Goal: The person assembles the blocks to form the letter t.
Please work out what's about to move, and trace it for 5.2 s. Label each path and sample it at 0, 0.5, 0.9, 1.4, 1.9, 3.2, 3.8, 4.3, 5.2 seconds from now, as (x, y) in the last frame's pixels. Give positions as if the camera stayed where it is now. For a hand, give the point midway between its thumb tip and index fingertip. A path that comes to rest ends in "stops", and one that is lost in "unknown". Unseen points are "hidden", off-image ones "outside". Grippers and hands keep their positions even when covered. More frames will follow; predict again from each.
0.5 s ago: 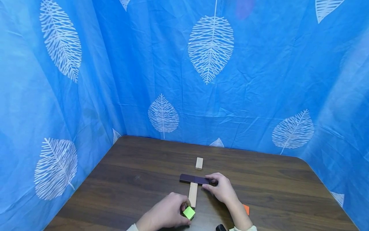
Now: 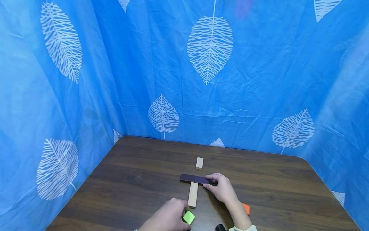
left hand: (189, 224) (191, 222) (192, 222) (193, 221) (192, 220) (192, 181) (193, 184) stops
right hand: (206, 182) (206, 182) (205, 182) (206, 182) (206, 182) (205, 182) (205, 182) (206, 183) (232, 198)

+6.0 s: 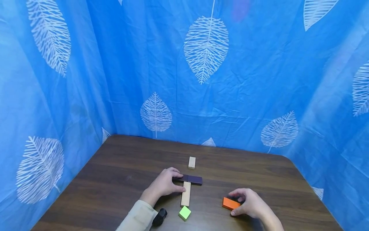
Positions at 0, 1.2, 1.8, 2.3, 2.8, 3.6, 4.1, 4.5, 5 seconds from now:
orange rectangular block: (231, 205) (224, 202) (214, 212) (206, 217) (201, 221) (199, 222) stops
right hand: (232, 205) (228, 207) (218, 215) (209, 219) (205, 224) (201, 225) stops

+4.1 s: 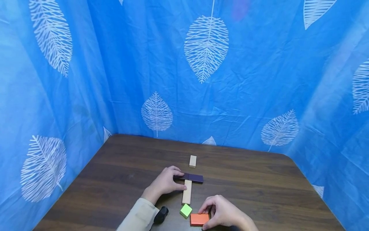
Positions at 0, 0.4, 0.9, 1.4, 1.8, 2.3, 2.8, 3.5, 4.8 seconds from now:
right hand: (202, 223) (202, 223) (202, 224) (201, 224) (202, 223) (202, 224) (201, 222) (202, 221) (208, 172)

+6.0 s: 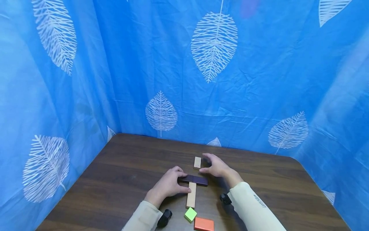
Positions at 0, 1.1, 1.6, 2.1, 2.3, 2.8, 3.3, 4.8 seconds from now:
short plain wooden block: (197, 163) (194, 166) (193, 168) stops
right hand: (203, 163) (195, 166) (194, 169) (194, 170) (194, 170) (193, 177) stops

